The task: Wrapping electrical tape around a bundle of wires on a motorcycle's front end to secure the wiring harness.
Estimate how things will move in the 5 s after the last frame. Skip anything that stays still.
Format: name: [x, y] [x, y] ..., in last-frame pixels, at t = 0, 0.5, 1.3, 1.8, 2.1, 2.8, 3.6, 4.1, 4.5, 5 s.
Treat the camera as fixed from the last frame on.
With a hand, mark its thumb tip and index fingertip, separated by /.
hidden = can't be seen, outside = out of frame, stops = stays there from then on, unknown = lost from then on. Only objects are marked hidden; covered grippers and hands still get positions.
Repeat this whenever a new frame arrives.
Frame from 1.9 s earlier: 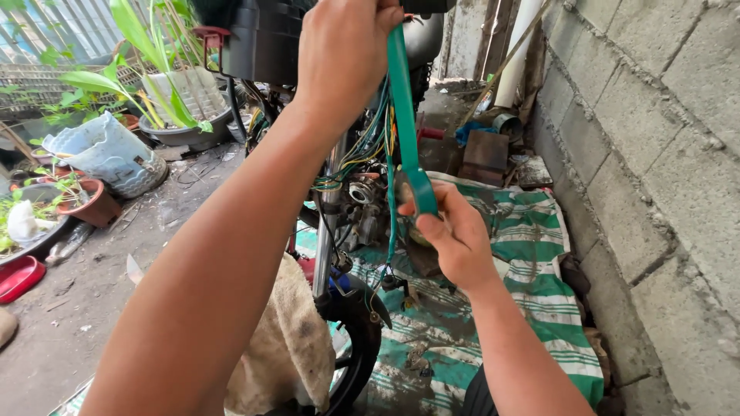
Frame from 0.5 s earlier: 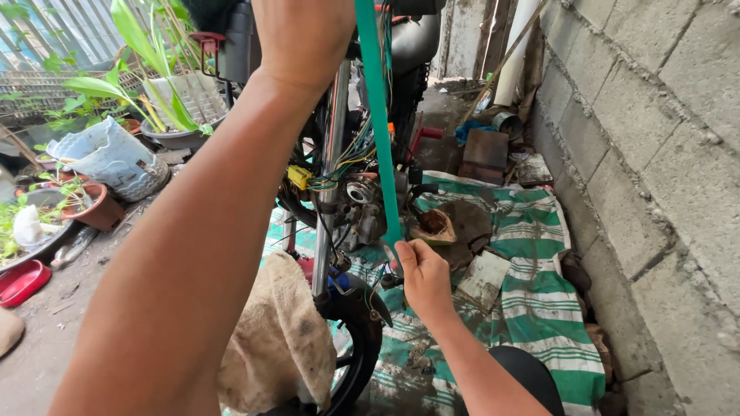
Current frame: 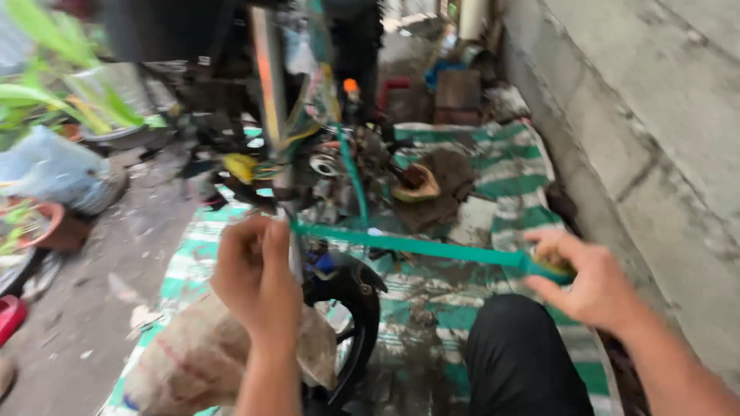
green electrical tape roll: [550, 265] [551, 229] hidden hidden hidden hidden hidden hidden [503, 350] [503, 350]
strip of green tape: [405, 245] [462, 275] [442, 234] [435, 231] hidden hidden [422, 231] [405, 256] [403, 271] [385, 256]
left hand: [275, 222]/[274, 234] [401, 284]/[406, 282] [414, 236]/[414, 231] [421, 203]/[428, 209] [416, 200]/[424, 211] [444, 212]/[434, 221] [420, 215]/[387, 182] [394, 242]/[361, 200] [385, 251]/[350, 207] [393, 257]/[347, 219]
right hand: [528, 280]/[526, 243] [546, 251]/[528, 220] [466, 221]/[463, 200] [440, 251]/[442, 225] [440, 243]/[451, 235] [443, 260]/[455, 263] [507, 359]/[500, 332] [480, 362]/[493, 319] [466, 263]/[459, 234] [409, 239]/[404, 228]

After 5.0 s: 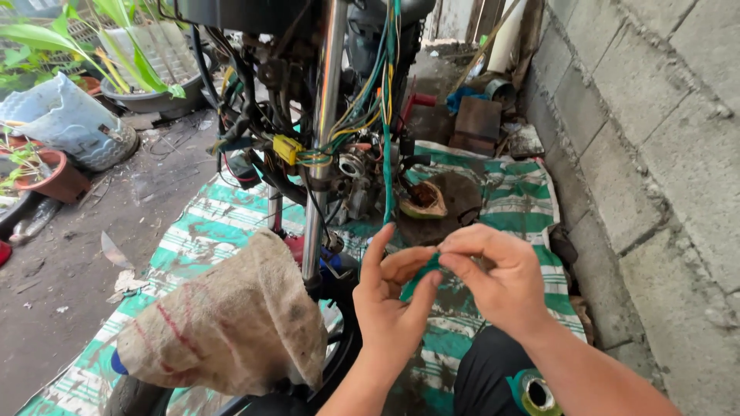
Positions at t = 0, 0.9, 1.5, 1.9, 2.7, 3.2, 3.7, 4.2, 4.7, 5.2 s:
strip of green tape: [421, 274] [540, 252] [458, 183] [461, 157] [429, 93] [433, 83] [442, 82] [436, 70] [415, 64] [409, 47]
multicolored wire bundle: [386, 127] [386, 127] [362, 101] [357, 105] [348, 108] [353, 103] [359, 106] [356, 104] stops
left hand: [431, 276]/[388, 229] [389, 39]/[373, 2] outside outside outside [352, 4]/outside [351, 19]/outside [358, 8]/outside outside outside
right hand: [448, 259]/[443, 247] [548, 172]/[547, 160] [505, 119]/[499, 98] [481, 88]/[471, 72] [428, 19]/[424, 1] [436, 3]/outside [448, 2]/outside [424, 1]/outside outside outside

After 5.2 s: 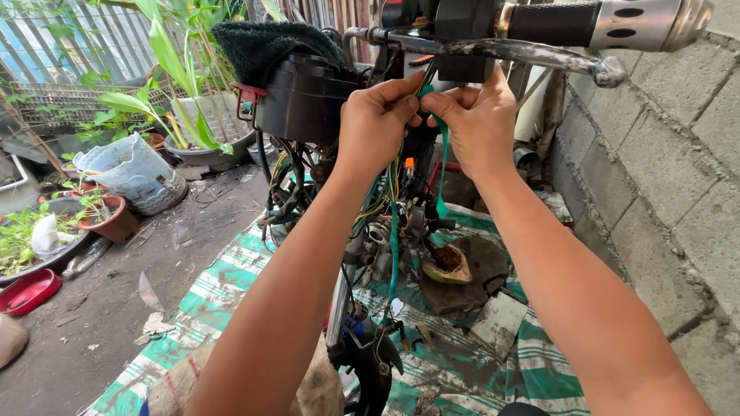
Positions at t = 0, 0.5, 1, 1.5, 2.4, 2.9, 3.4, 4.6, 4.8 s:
strip of green tape: [445, 150] [447, 154] [444, 161] [445, 165] [450, 165] [452, 155] [454, 158] [468, 163] [453, 155]
multicolored wire bundle: [393, 196] [393, 197] [396, 198] [396, 198] [406, 202] [406, 239] [407, 209] stops
left hand: [414, 98]/[421, 76] [413, 101]/[423, 77] [414, 99]/[422, 76] [416, 94]/[427, 82] [417, 97]/[429, 82] [423, 144]/[415, 116] [408, 122]/[420, 172] [432, 98]/[428, 80] [430, 108]/[427, 87]
right hand: [424, 95]/[457, 54] [424, 92]/[459, 56] [423, 86]/[460, 71] [421, 82]/[445, 87] [432, 100]/[438, 88] [434, 98]/[439, 88] [435, 98]/[442, 87] [431, 98]/[440, 84] [434, 98]/[439, 92]

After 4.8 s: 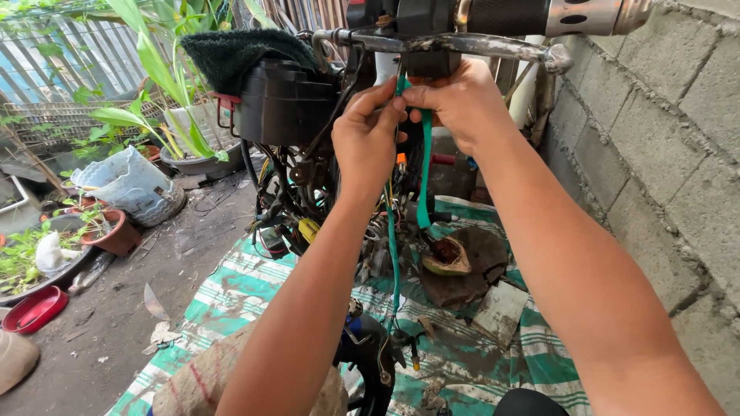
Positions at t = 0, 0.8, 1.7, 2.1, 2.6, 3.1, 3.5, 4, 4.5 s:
strip of green tape: [427, 147] [430, 148] [428, 154] [429, 170] [449, 154] [445, 153] [460, 162] [453, 148] [441, 144]
multicolored wire bundle: [390, 203] [394, 218] [388, 224] [379, 215] [375, 210] [379, 207] [384, 207] [384, 202] [382, 200]
left hand: [399, 102]/[396, 82] [391, 85]/[401, 82] [395, 92]/[404, 92] [405, 82]/[407, 90] [398, 79]/[408, 94] [400, 75]/[404, 104] [401, 75]/[406, 105] [398, 79]/[407, 98] [398, 81]/[404, 89]
right hand: [404, 93]/[408, 86] [402, 94]/[413, 90] [408, 92]/[411, 87] [408, 96]/[418, 94] [416, 111]/[424, 104] [415, 106]/[422, 116] [427, 115]/[431, 126] [422, 105]/[427, 119] [410, 94]/[419, 112]

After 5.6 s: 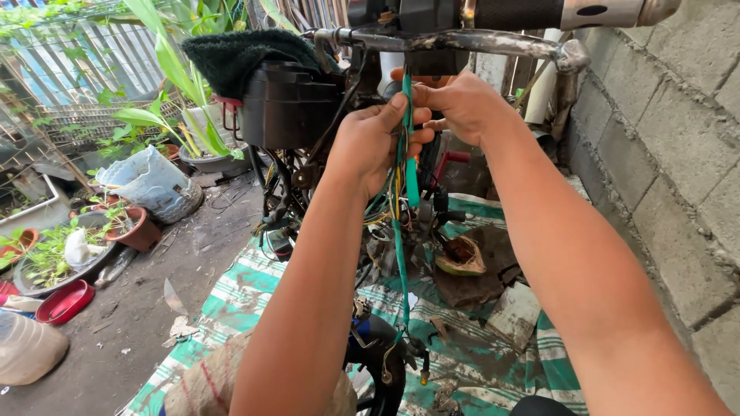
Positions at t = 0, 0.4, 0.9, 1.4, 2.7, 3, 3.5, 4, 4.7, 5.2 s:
strip of green tape: [412, 156] [405, 89] [389, 97] [360, 107] [347, 160] [454, 181] [442, 178] [444, 176] [444, 168] [452, 168]
multicolored wire bundle: [397, 210] [403, 209] [409, 203] [399, 205] [393, 222] [386, 213] [380, 215] [384, 209] [378, 209] [388, 207]
left hand: [400, 97]/[420, 107] [403, 99]/[426, 114] [399, 103]/[411, 95] [398, 112]/[401, 116] [394, 112]/[389, 87] [391, 113]/[387, 83] [385, 113]/[385, 85] [385, 108]/[392, 82] [392, 87]/[411, 96] [398, 81]/[410, 106]
right hand: [406, 87]/[394, 81] [404, 92]/[389, 71] [399, 79]/[397, 83] [372, 114]/[373, 136] [388, 128]/[342, 109] [416, 149]/[423, 134] [416, 140]/[423, 145] [415, 134]/[421, 143] [420, 140]/[415, 144] [428, 137]/[429, 159]

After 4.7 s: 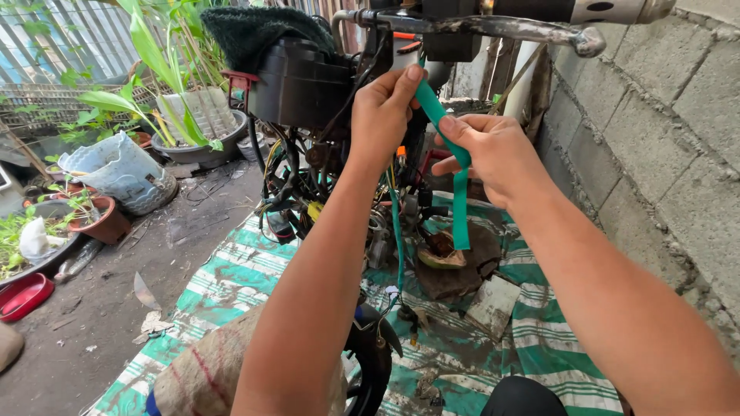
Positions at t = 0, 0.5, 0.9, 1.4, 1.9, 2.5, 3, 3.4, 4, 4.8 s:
strip of green tape: [459, 150] [466, 150] [471, 153] [473, 157] [472, 153] [464, 140] [445, 149] [429, 158] [402, 93] [403, 88]
multicolored wire bundle: [393, 188] [402, 188] [404, 191] [406, 191] [404, 189] [400, 189] [400, 192] [410, 192] [422, 183] [418, 180]
left hand: [416, 70]/[430, 81] [419, 65]/[428, 90] [419, 64]/[421, 99] [422, 65]/[435, 89] [418, 95]/[430, 99] [414, 86]/[428, 110] [414, 87]/[429, 109] [412, 90]/[437, 95] [416, 90]/[421, 96] [413, 96]/[427, 88]
right hand: [440, 122]/[432, 127] [447, 119]/[445, 141] [451, 123]/[450, 147] [460, 137]/[458, 158] [460, 125]/[456, 151] [440, 108]/[452, 145] [413, 100]/[426, 132] [413, 110]/[409, 122] [407, 112]/[405, 123] [436, 81]/[435, 73]

